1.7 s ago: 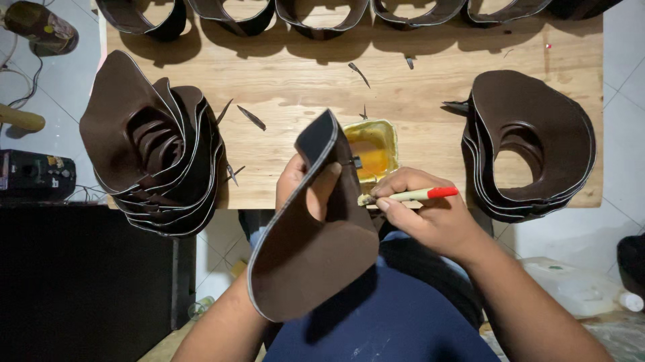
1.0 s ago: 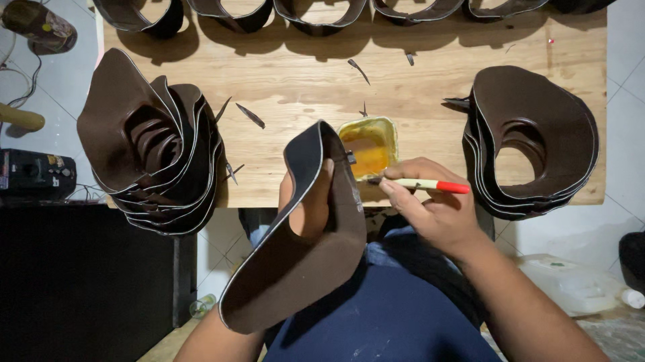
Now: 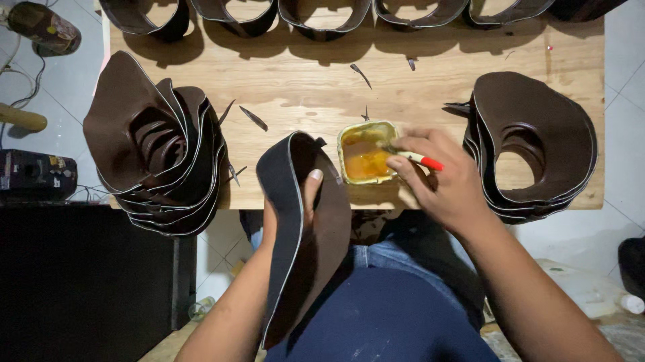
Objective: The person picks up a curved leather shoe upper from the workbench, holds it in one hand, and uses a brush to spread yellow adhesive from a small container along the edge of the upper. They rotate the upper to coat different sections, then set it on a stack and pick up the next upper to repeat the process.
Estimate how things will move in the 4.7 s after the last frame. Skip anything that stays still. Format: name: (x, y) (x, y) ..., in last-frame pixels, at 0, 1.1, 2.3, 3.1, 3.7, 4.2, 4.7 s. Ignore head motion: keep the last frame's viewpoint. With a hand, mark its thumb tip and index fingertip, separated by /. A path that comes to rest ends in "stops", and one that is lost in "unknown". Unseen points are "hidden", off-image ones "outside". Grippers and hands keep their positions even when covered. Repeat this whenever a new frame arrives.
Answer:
brown leather shoe upper: (305, 229) (330, 229) (334, 217) (333, 222) (329, 221) (319, 221) (326, 214)
red-tipped glue brush: (411, 156) (420, 173) (420, 178) (421, 168) (410, 183) (405, 189) (429, 187)
left hand: (316, 172)/(308, 158) (339, 165)/(335, 155) (356, 192)/(356, 172) (355, 201)/(358, 171) (347, 203)/(348, 180) (342, 202)/(343, 176) (347, 202)/(352, 187)
right hand: (394, 164)/(397, 147) (397, 179)/(394, 177) (396, 186)/(393, 180) (395, 172)/(392, 156) (389, 192)/(385, 186) (389, 199)/(389, 193) (409, 193)/(405, 176)

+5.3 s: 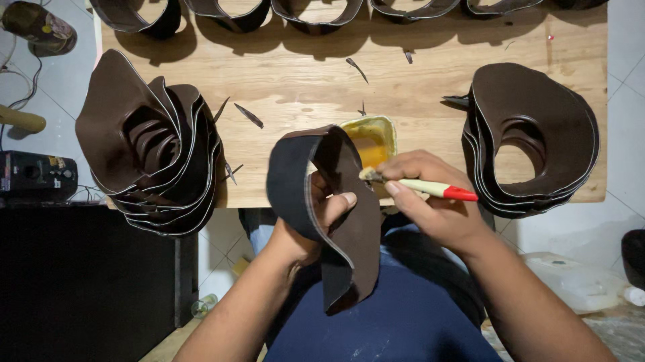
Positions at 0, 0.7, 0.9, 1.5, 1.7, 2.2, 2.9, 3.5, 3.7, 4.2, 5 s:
brown leather shoe upper: (326, 209) (307, 217) (304, 211) (320, 193) (318, 194) (316, 190) (311, 203) (302, 232) (301, 226) (302, 232) (302, 236)
red-tipped glue brush: (420, 186) (406, 154) (380, 145) (427, 166) (433, 171) (427, 168) (438, 169) (442, 163) (443, 160) (436, 170) (441, 173)
left hand: (352, 201)/(357, 182) (343, 208)/(350, 190) (334, 203)/(344, 195) (342, 179)/(352, 173) (342, 177)/(351, 171) (343, 175)/(353, 164) (346, 187)/(361, 186) (355, 200)/(363, 200) (350, 198)/(362, 200) (345, 202)/(359, 201) (349, 209)/(363, 220)
right hand: (396, 191)/(392, 181) (387, 164)/(386, 150) (366, 157)/(371, 144) (406, 172)/(402, 162) (408, 172)/(404, 165) (396, 175)/(398, 168) (415, 172)/(414, 167) (417, 167)/(416, 159) (422, 160)/(417, 155) (409, 175)/(409, 167) (410, 178)/(413, 171)

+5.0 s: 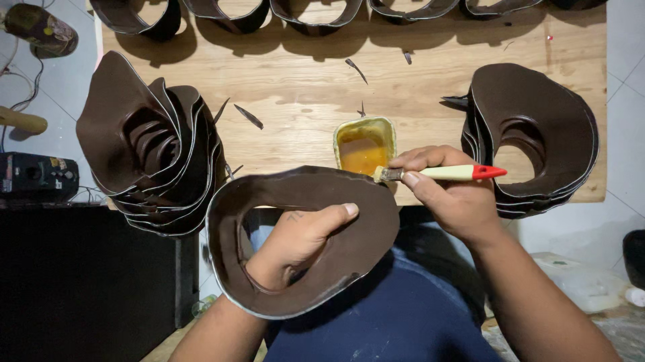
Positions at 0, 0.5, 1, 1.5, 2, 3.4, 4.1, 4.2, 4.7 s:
brown leather shoe upper: (302, 236) (298, 245) (288, 239) (291, 244) (283, 241) (288, 244) (304, 253) (301, 252) (307, 244)
red-tipped glue brush: (440, 173) (434, 175) (442, 157) (420, 160) (387, 143) (421, 164) (430, 160) (431, 164) (439, 159)
left hand: (349, 210)/(363, 220) (346, 207)/(358, 206) (333, 197)/(348, 194) (335, 202)/(348, 204) (324, 199)/(334, 195) (329, 197)/(343, 201) (342, 204)/(366, 220) (335, 201)/(356, 203) (333, 194)/(358, 195)
right hand: (410, 179)/(413, 171) (403, 182)/(405, 173) (417, 160)/(413, 152) (394, 166)/(394, 161) (366, 154)/(371, 143) (394, 173)/(392, 167) (403, 166)/(401, 158) (402, 170)/(400, 166) (416, 162)/(410, 157)

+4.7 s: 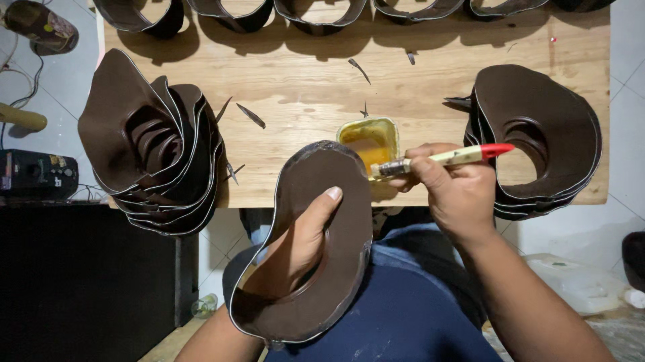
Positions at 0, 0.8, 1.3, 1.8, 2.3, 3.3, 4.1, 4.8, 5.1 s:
brown leather shoe upper: (308, 244) (313, 246) (317, 249) (317, 244) (328, 223) (335, 227) (321, 208) stops
red-tipped glue brush: (441, 160) (427, 166) (418, 158) (415, 143) (436, 163) (422, 168) (425, 190) (425, 180) (422, 180)
left hand: (335, 194)/(361, 195) (343, 197)/(362, 191) (329, 190)/(351, 194) (345, 218)/(352, 208) (353, 196)/(361, 184) (359, 201)/(362, 186) (336, 175)/(336, 159) stops
right hand: (419, 163)/(412, 157) (400, 170)/(395, 163) (397, 164)/(397, 152) (394, 152)/(399, 135) (409, 166)/(407, 163) (399, 173)/(396, 160) (397, 191)/(395, 187) (404, 181)/(395, 175) (400, 184)/(395, 175)

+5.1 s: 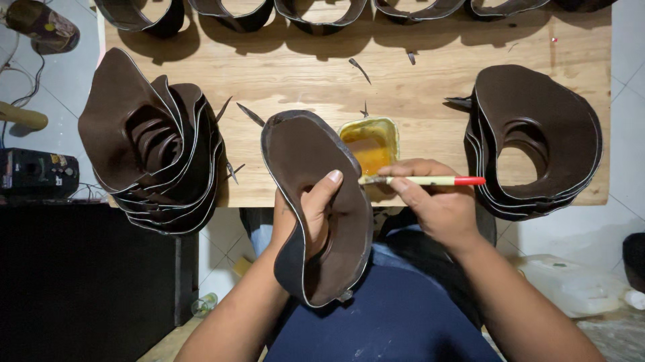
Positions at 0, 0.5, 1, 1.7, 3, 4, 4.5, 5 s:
brown leather shoe upper: (319, 207) (314, 208) (297, 198) (330, 166) outside outside stops
brown leather shoe upper: (538, 131) (538, 131) (538, 131) (538, 131) (538, 131) (530, 132) (539, 119) (515, 161)
red-tipped glue brush: (422, 180) (422, 164) (419, 136) stops
left hand: (334, 175)/(335, 159) (332, 175)/(334, 157) (303, 160)/(312, 153) (352, 148)/(353, 147) (281, 145)/(278, 137) (276, 178)/(275, 167) (302, 194)/(302, 185) (322, 190)/(315, 168)
right hand: (400, 184)/(395, 176) (404, 165)/(399, 152) (440, 119)/(417, 139) (380, 255)/(377, 236) (567, 55)/(606, 18) (546, 119)/(570, 100) (578, 115)/(603, 97) (577, 174)/(568, 172)

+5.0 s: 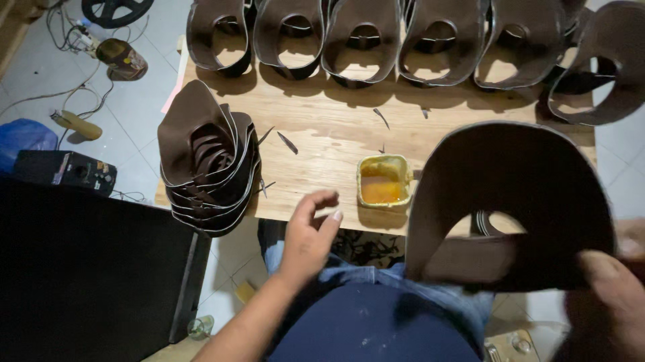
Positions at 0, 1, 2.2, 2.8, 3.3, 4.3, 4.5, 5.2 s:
brown leather shoe upper: (512, 209) (358, 232) (325, 221) (324, 212) (330, 211) (338, 203) (347, 200) (344, 187)
red-tipped glue brush: (428, 175) (428, 175) (419, 182) (409, 171) (404, 177) (457, 174) (434, 172) (441, 184)
left hand: (339, 213)/(335, 193) (349, 221)/(361, 201) (342, 218)/(346, 211) (341, 192)/(361, 182) (350, 204)/(357, 208) (356, 195)/(364, 201) (366, 196)/(375, 203) (363, 181)/(373, 187)
right hand: (573, 231)/(565, 230) (387, 213)/(395, 193) (402, 184)/(412, 164) (391, 171)/(403, 152) (392, 184)/(398, 173) (436, 184)/(437, 171) (416, 185)/(420, 170) (416, 196)/(417, 183)

